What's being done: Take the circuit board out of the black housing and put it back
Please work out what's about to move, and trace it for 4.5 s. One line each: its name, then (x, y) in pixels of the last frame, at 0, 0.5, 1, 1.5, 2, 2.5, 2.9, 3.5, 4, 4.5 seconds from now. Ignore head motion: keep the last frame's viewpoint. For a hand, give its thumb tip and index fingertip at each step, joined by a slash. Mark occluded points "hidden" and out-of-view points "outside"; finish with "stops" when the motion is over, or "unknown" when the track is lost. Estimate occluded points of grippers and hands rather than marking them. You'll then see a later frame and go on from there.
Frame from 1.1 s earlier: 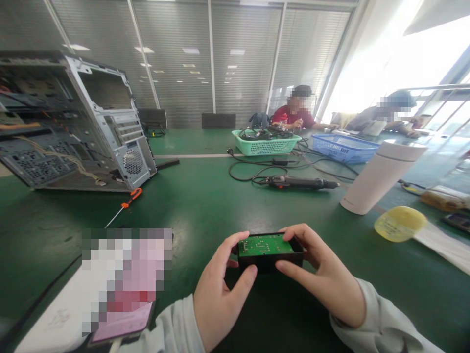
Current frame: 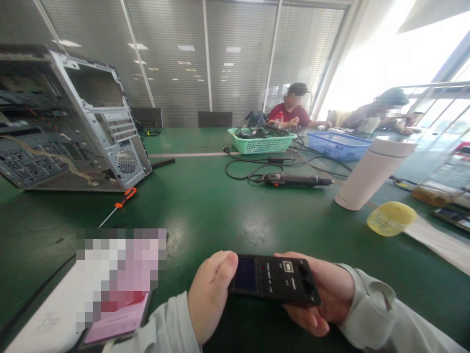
black plastic housing: (273, 279) (270, 262) (268, 260) (274, 276) (275, 275) (276, 289) (277, 296) (280, 310) (282, 304) (284, 295)
green circuit board with display: hidden hidden (262, 251) (271, 267) (273, 266) (274, 269) (274, 274) (272, 290) (264, 278) (239, 254)
left hand: (236, 244)/(234, 280) (244, 258)/(249, 249) (254, 294)/(242, 265) (246, 286)/(253, 271) (252, 274)/(252, 260) (252, 274)/(251, 267) (252, 275)/(250, 274) (271, 307)/(261, 290) (257, 282)/(252, 281) (217, 251)/(226, 252)
right hand: (269, 253)/(312, 309) (276, 234)/(278, 251) (275, 252)/(272, 222) (265, 290)/(262, 255) (267, 283)/(264, 254) (270, 289)/(268, 256) (278, 285)/(274, 270) (278, 305)/(269, 283) (277, 304)/(261, 234) (273, 282)/(259, 244)

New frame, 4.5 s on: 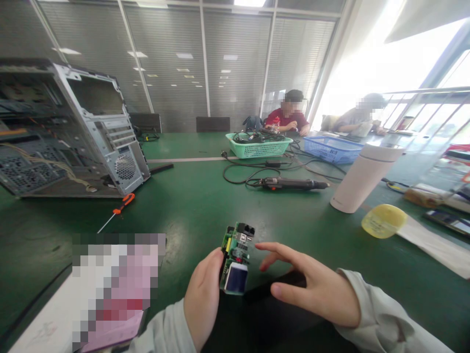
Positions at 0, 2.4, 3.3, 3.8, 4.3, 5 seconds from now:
black plastic housing: (281, 299) hidden (439, 268) stops
green circuit board with display: (237, 259) (231, 257) (253, 272) (248, 261) (249, 253) (250, 258)
left hand: (215, 256)/(224, 257) (223, 253)/(235, 256) (239, 259)/(247, 277) (237, 249)/(234, 242) (243, 259)/(232, 239) (247, 271)/(243, 248)

